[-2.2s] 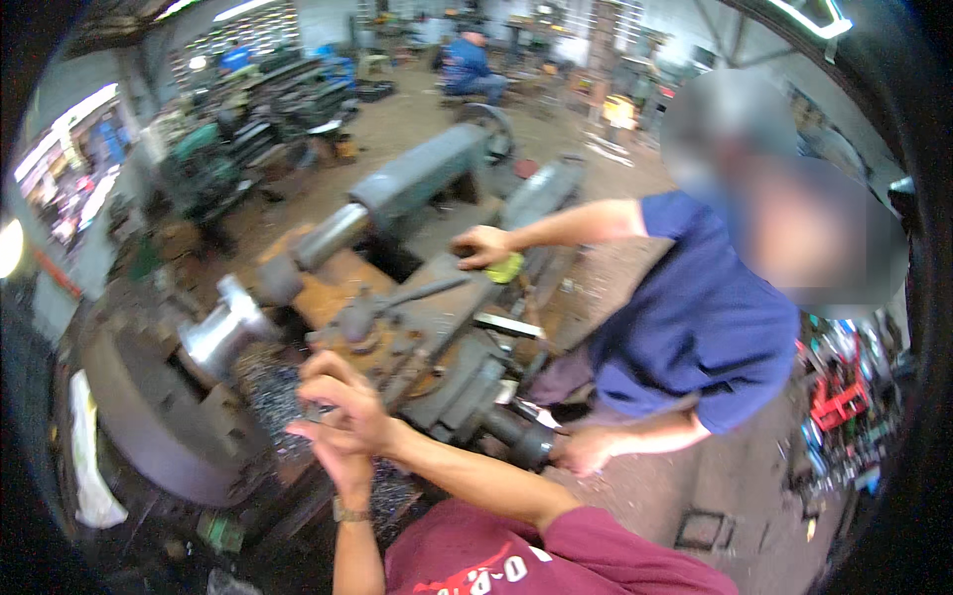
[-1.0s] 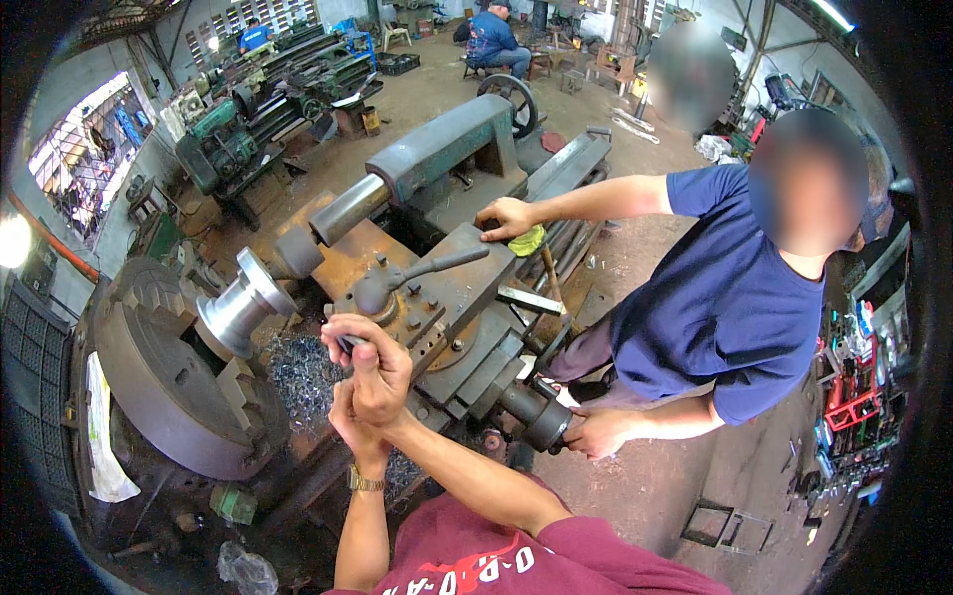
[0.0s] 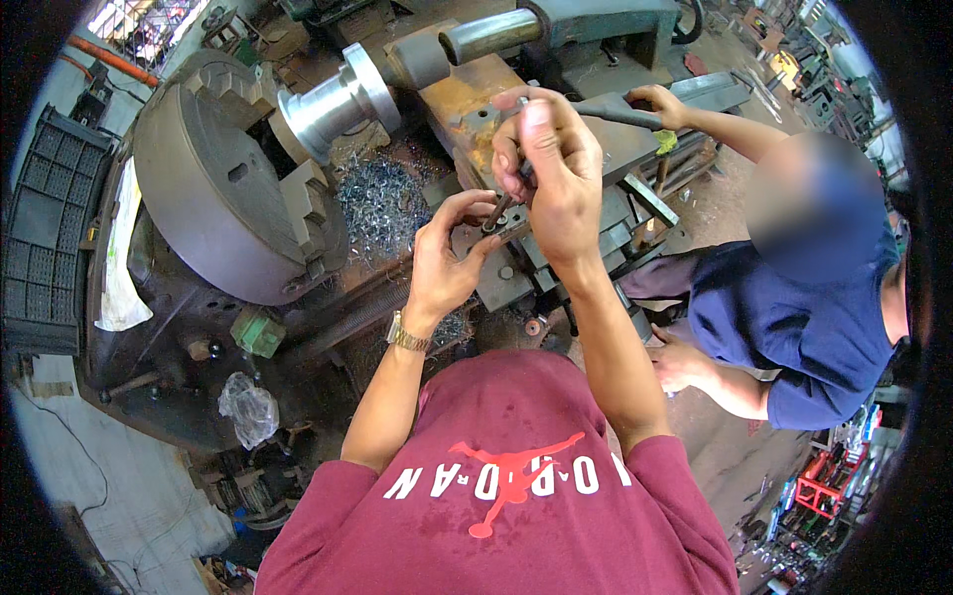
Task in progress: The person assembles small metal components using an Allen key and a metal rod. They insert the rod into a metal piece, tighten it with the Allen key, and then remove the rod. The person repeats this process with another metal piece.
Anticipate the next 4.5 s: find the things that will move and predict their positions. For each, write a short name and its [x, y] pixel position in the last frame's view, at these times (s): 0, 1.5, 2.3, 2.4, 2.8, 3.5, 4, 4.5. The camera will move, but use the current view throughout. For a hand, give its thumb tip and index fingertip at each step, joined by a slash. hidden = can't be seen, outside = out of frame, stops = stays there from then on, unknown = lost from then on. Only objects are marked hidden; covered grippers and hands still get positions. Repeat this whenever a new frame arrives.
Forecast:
L-shaped metal Allen key: [517, 181] [503, 219] [437, 155] [487, 201] [485, 201] [482, 193] [474, 220] [476, 223]
left hand: [496, 240]/[489, 194] [499, 233]/[485, 202] [483, 243]/[481, 210] [486, 235]/[484, 206] [485, 227]/[485, 209] [489, 200]/[507, 189] [489, 195]/[489, 180] [502, 194]/[501, 184]
right hand: [525, 101]/[489, 110] [451, 191]/[473, 199] [499, 107]/[444, 113] [523, 82]/[464, 106] [465, 136]/[485, 135] [443, 132]/[470, 124] [425, 163]/[424, 164] [471, 158]/[456, 131]

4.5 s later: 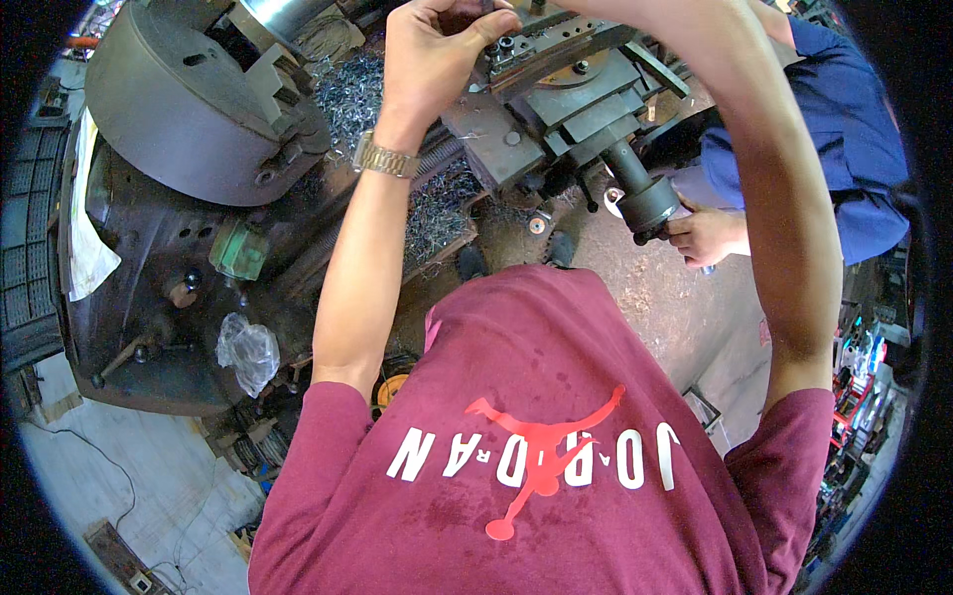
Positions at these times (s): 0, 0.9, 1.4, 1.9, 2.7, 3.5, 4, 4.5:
L-shaped metal Allen key: [487, 9] [490, 20] [509, 12] [505, 1] outside [499, 5] outside hidden
left hand: [507, 17]/[504, 10] [495, 29]/[495, 17] [507, 25]/[502, 14] [476, 29]/[477, 15] [497, 50]/[503, 31] [505, 42]/[490, 29] [489, 61]/[487, 39] [493, 57]/[484, 36]

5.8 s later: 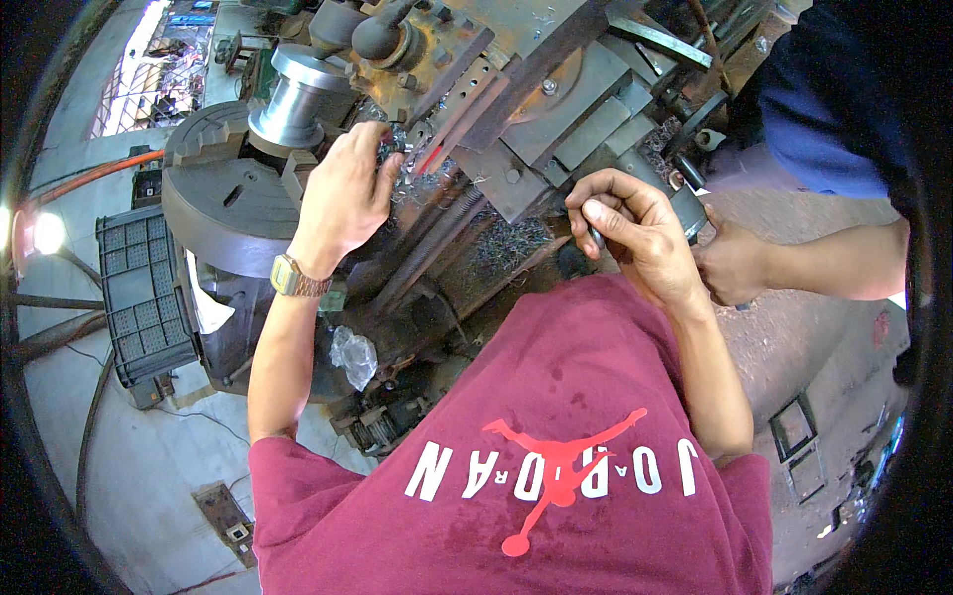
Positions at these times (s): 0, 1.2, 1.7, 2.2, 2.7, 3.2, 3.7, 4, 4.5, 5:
L-shaped metal Allen key: [597, 237] [639, 222] [485, 77] [275, 135] [274, 114] [277, 126] [273, 134] [281, 128] [299, 113] [268, 153]
left hand: [399, 156]/[383, 138] [396, 158]/[379, 158] [410, 157]/[396, 144] [374, 134]/[384, 116] [396, 126]/[401, 113] [412, 122]/[398, 98] [382, 117]/[382, 112] [393, 119]/[384, 120] [409, 132]/[413, 124] [411, 127]/[404, 117]
right hand: [588, 203]/[571, 203] [627, 192]/[606, 192] [442, 40]/[419, 61] [232, 125]/[244, 137] [254, 112]/[263, 91] [255, 151]/[279, 132] [263, 159]/[269, 131] [276, 139]/[266, 120] [257, 68]/[256, 121] [260, 155]/[272, 165]

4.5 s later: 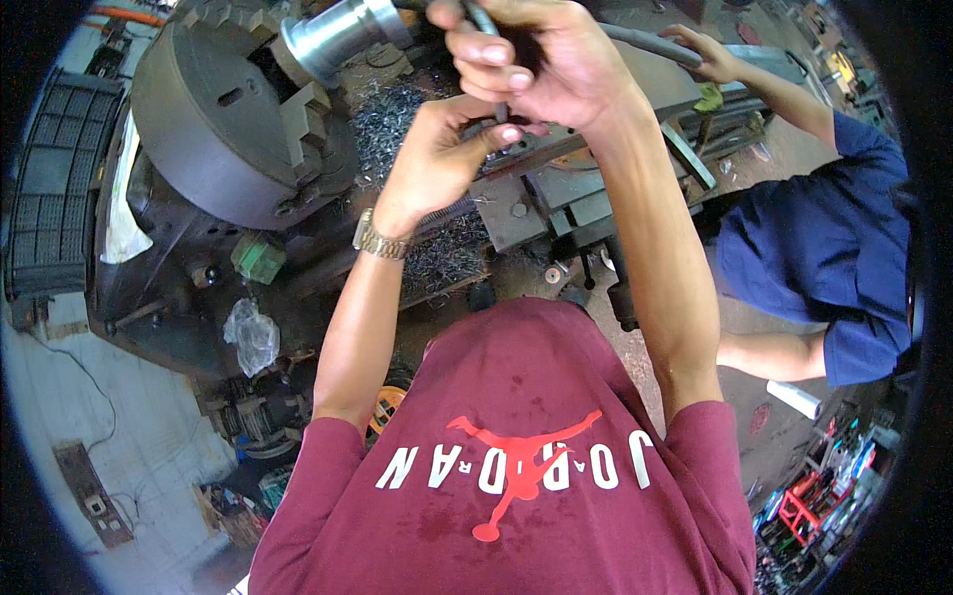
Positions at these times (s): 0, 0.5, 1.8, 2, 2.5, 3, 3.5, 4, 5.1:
L-shaped metal Allen key: [493, 52] [433, 65] [494, 100] [493, 120] [493, 117] [481, 94] [475, 136] [474, 135] hidden
left hand: [520, 136]/[519, 129] [525, 133]/[519, 118] [500, 121]/[504, 112] [510, 124]/[505, 113] [525, 131]/[511, 120] [515, 133]/[528, 127] [511, 131]/[522, 119] [516, 126]/[505, 124] [504, 132]/[521, 117]
right hand: outside/[440, 19] [444, 61]/[404, 80] [491, 31]/[461, 12] [539, 20]/[458, 15] outside/[495, 35] outside/[437, 37] [375, 45]/[426, 72] [379, 107]/[431, 99] [449, 40]/[480, 71]

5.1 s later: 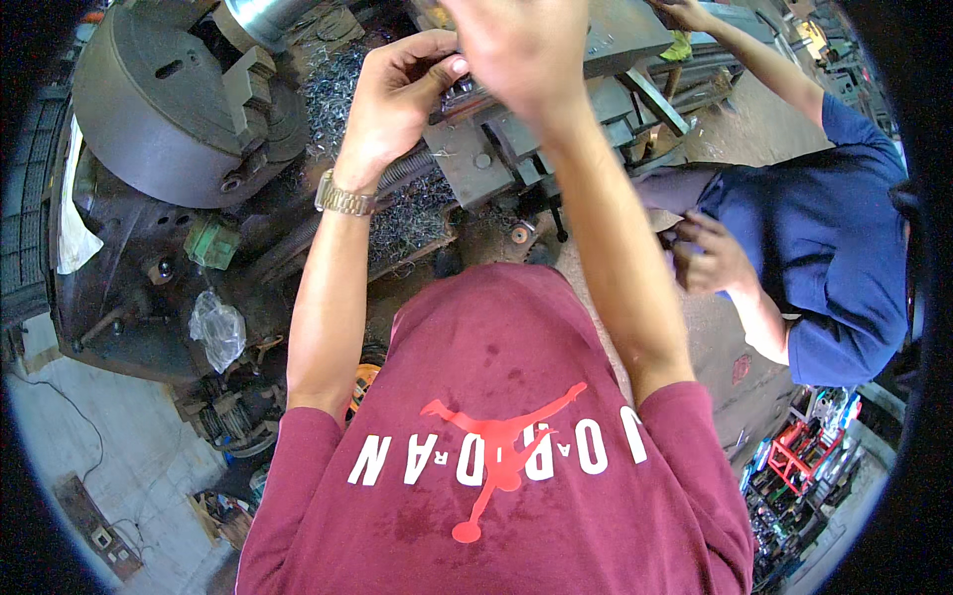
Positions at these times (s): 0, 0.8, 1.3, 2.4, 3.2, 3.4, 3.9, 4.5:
L-shaped metal Allen key: hidden outside [460, 38] hidden hidden hidden hidden [446, 54]
left hand: [466, 66]/[483, 50] [470, 57]/[474, 53] [476, 72]/[468, 62] [456, 57]/[460, 66] [476, 71]/[447, 37] [473, 60]/[454, 41] [463, 53]/[444, 59] [486, 75]/[493, 68]
right hand: outside outside outside outside outside/[408, 14] outside outside outside/[358, 12]

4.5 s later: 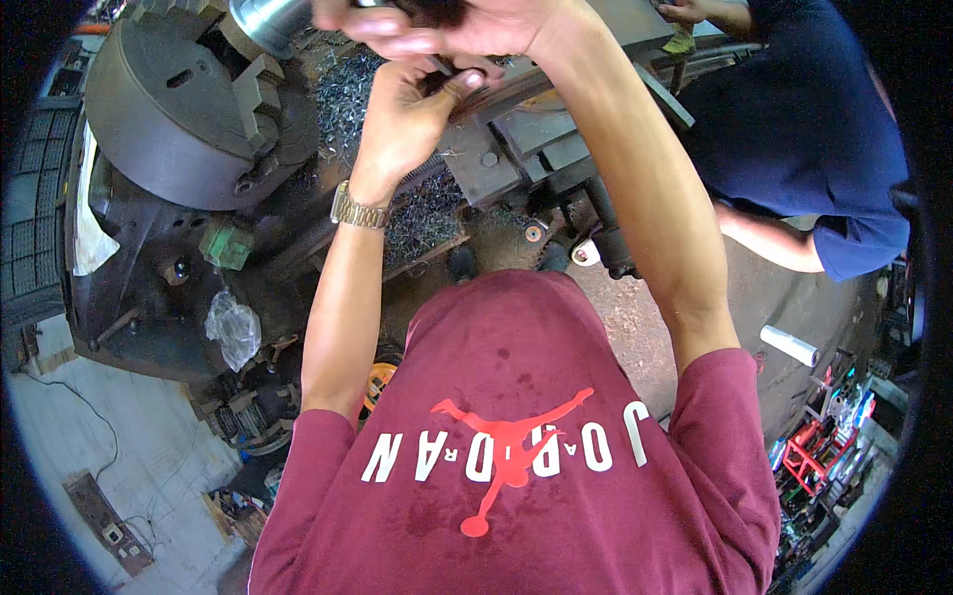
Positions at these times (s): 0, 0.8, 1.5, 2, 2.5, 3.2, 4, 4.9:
L-shaped metal Allen key: [435, 58] [449, 53] [442, 54] [453, 47] [458, 57] [370, 24] outside [438, 13]
left hand: [484, 74]/[491, 68] [475, 87]/[460, 65] [472, 91]/[460, 67] [457, 96]/[456, 71] [452, 90]/[441, 80] [438, 61]/[418, 39] [473, 72]/[451, 77] [494, 65]/[500, 66]
right hand: outside/[349, 24] outside outside/[365, 22] outside [324, 6]/outside [304, 22]/[346, 34] outside outside

